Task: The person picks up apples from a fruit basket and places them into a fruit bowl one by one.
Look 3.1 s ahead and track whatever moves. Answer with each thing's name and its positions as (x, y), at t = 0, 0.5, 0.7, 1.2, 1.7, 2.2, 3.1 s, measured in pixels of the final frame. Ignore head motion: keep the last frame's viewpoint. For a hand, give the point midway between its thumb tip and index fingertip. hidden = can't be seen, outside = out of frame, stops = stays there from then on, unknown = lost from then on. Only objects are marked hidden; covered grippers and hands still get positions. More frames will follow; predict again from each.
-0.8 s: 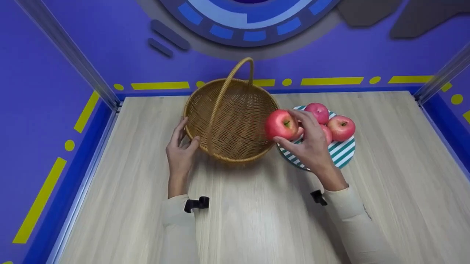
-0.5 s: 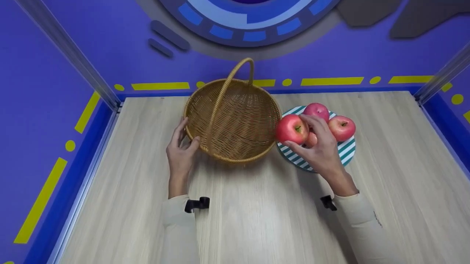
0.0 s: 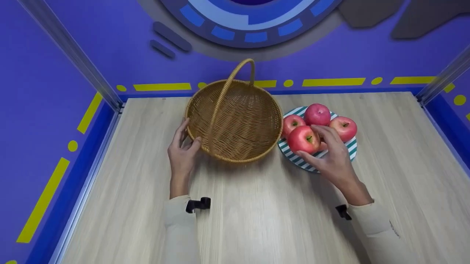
red apple: (304, 141) (310, 148) (312, 151) (317, 156) stops
right hand: (306, 143) (313, 151) (315, 154) (319, 159) (320, 161) (320, 159) (322, 157)

